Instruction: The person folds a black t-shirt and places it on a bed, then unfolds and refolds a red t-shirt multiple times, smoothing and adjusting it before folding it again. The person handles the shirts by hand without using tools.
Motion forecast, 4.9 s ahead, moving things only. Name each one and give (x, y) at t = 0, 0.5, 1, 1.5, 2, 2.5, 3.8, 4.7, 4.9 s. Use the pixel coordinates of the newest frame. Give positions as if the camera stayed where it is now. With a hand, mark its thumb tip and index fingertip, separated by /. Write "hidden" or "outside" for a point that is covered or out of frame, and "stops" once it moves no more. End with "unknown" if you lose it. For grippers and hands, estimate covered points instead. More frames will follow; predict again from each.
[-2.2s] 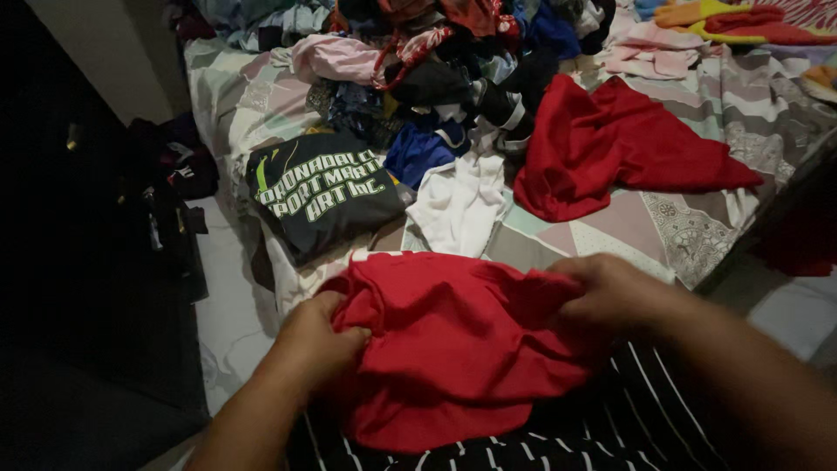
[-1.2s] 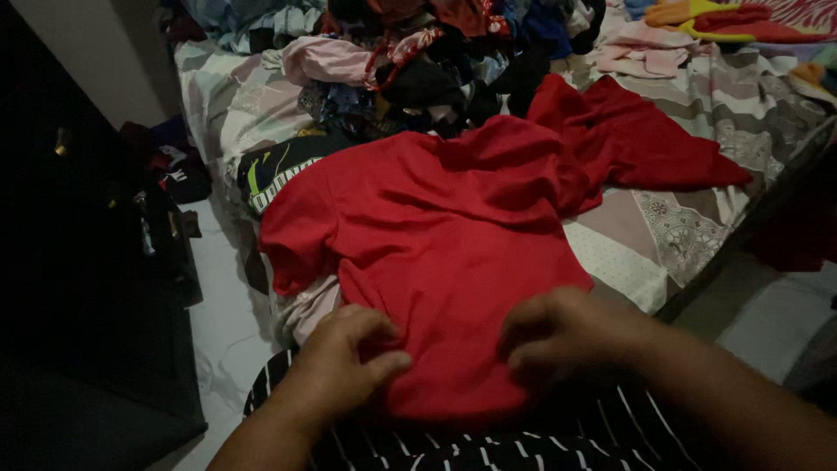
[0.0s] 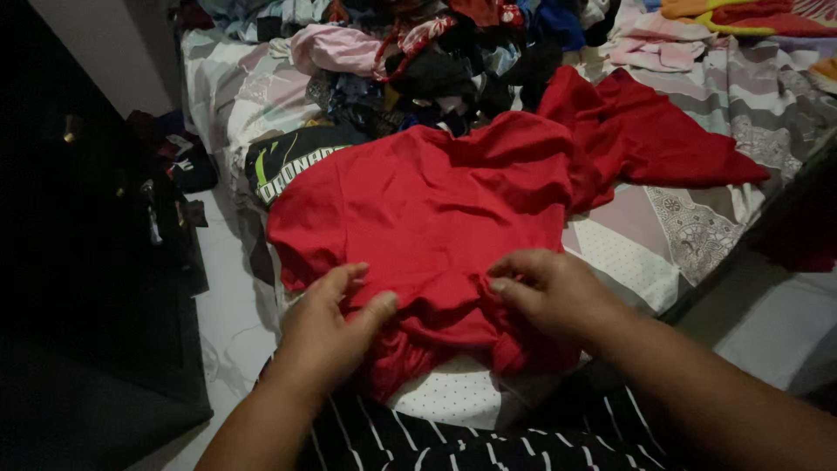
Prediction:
red t-shirt with white print: (432, 242) (430, 245) (437, 244) (442, 236) (446, 248) (441, 245) (439, 262) (455, 279) (456, 280)
left hand: (389, 304)/(358, 268) (364, 307)/(361, 268) (344, 278)/(332, 270) (435, 318)/(415, 263) (375, 241)/(386, 234) (311, 324)/(322, 300) (238, 400)/(237, 354) (367, 300)/(336, 273) (377, 300)/(349, 280)
right hand: (496, 290)/(497, 282) (526, 228)/(518, 224) (514, 247)/(508, 236) (511, 266)/(503, 264) (501, 282)/(502, 260) (592, 263)/(562, 228) (737, 329)/(689, 293) (578, 291)/(588, 257) (571, 281)/(582, 256)

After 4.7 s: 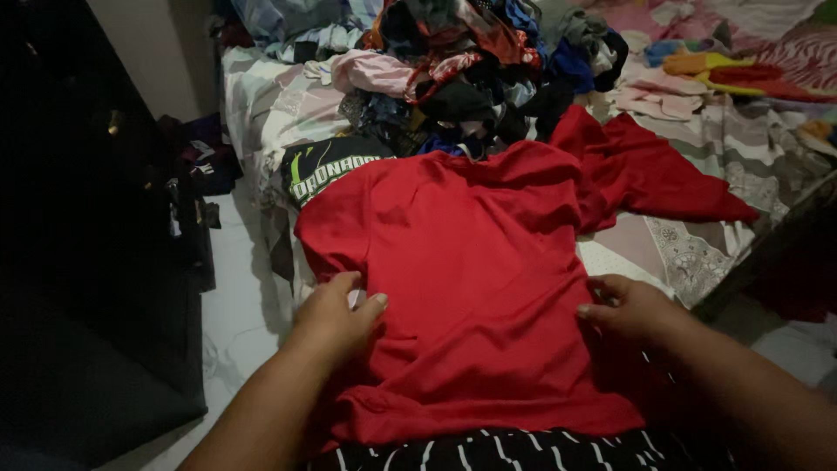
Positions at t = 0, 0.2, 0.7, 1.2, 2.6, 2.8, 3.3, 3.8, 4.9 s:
red t-shirt with white print: (464, 288) (464, 290) (475, 295) (472, 317) (516, 331) (525, 327) (513, 342) (494, 334) (488, 151)
left hand: (383, 298)/(354, 272) (391, 300)/(364, 280) (370, 272)/(373, 280) (372, 297)/(351, 298) (440, 285)/(451, 256) (446, 301)/(442, 279) (496, 306)/(477, 268) (423, 285)/(431, 248) (392, 189)/(387, 125)
right hand: (577, 310)/(587, 280) (571, 301)/(582, 279) (613, 281)/(607, 286) (585, 314)/(602, 308) (529, 310)/(514, 295) (583, 333)/(590, 301) (530, 322)/(515, 303) (535, 262)/(515, 241) (608, 171)/(590, 133)

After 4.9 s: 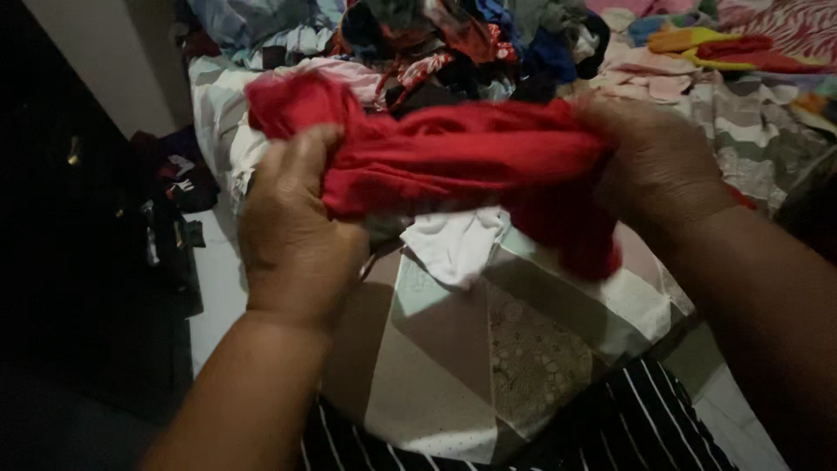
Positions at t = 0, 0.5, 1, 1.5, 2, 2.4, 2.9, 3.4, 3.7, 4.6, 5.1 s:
red t-shirt with white print: (458, 157) (468, 293) (464, 336) (458, 341) (464, 326) (487, 297) (462, 293) (480, 321) (473, 306) (460, 303) (451, 312)
left hand: (353, 211)/(338, 141) (326, 384)/(351, 356) (326, 453)/(352, 437) (340, 457)/(359, 437) (342, 450)/(359, 436) (367, 374)/(377, 375) (287, 378)/(299, 344) (346, 363)/(370, 352) (323, 280)/(323, 288) (353, 297)/(338, 304) (356, 268)/(358, 253)
right hand: (593, 166)/(571, 127) (606, 311)/(601, 319) (654, 397)/(640, 389) (557, 321)/(560, 316) (516, 340)/(506, 320) (486, 408)/(476, 373) (608, 338)/(597, 328) (615, 377)/(619, 375) (593, 326)/(598, 322) (447, 308)/(445, 294) (420, 278)/(423, 270)

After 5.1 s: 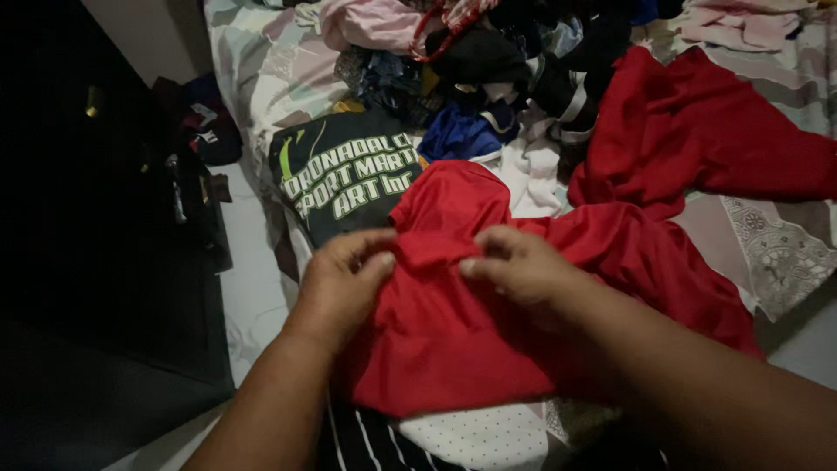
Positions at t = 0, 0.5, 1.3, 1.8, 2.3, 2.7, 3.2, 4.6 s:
red t-shirt with white print: (504, 314) (519, 317) (518, 314) (532, 311) (533, 312) (534, 313) (536, 300) (547, 315)
left hand: (393, 259)/(394, 239) (363, 339)/(347, 332) (377, 285)/(354, 274) (425, 257)/(406, 246) (411, 237)/(408, 239) (399, 218)/(405, 226) (366, 304)/(371, 329) (430, 256)/(394, 241)
right hand: (466, 271)/(469, 259) (487, 276)/(488, 254) (487, 284)/(491, 282) (497, 286)/(492, 276) (511, 311)/(533, 315) (517, 288)/(516, 243) (532, 348)/(530, 368) (576, 312)/(579, 292)

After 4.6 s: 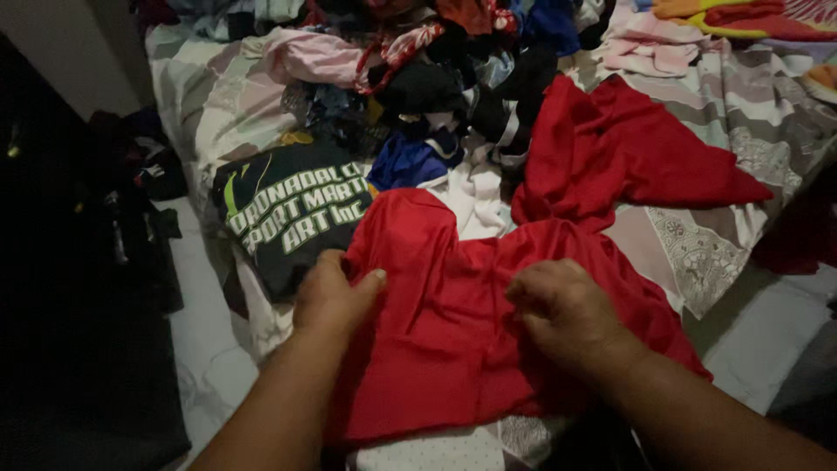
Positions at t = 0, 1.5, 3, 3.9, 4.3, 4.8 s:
red t-shirt with white print: (490, 321) (411, 271) (454, 303) (454, 312) (473, 306) (492, 272)
left hand: (381, 273)/(346, 261) (347, 299)/(328, 255) (400, 402)/(374, 402) (512, 232)/(498, 208) (522, 233)/(516, 223) (544, 158)/(537, 111)
right hand: (515, 315)/(516, 297) (527, 242)/(535, 210) (706, 287)/(700, 289) (565, 281)/(571, 255) (603, 283)/(604, 283) (651, 253)/(655, 249)

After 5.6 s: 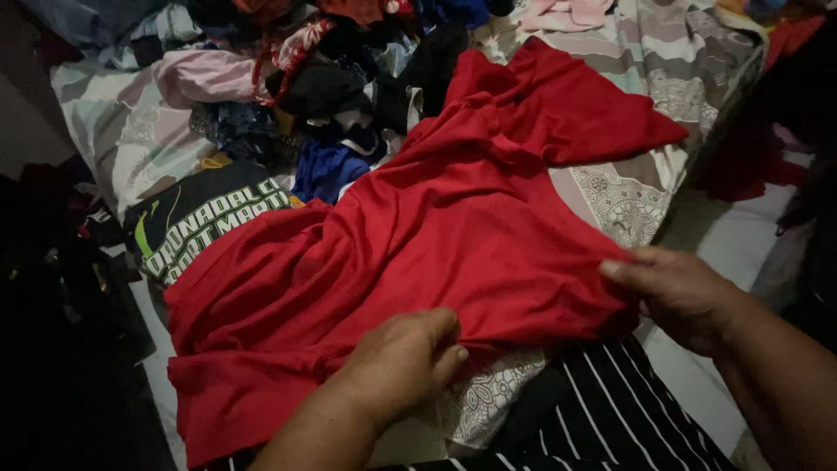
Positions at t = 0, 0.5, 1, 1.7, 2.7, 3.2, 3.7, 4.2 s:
red t-shirt with white print: (412, 268) (410, 273) (415, 284) (409, 285) (414, 292) (419, 288) (424, 281) (410, 272)
left hand: (460, 358)/(445, 344) (461, 376)/(448, 360) (463, 401)/(448, 385) (427, 433)/(417, 404) (419, 428)/(402, 415) (414, 423)/(400, 406) (401, 422)/(397, 404) (380, 325)/(375, 330)
right hand: (608, 264)/(610, 268) (604, 348)/(609, 340) (652, 279)/(630, 286) (650, 277)/(629, 280) (642, 374)/(649, 360) (657, 334)/(650, 335) (673, 319)/(662, 287) (614, 207)/(609, 207)

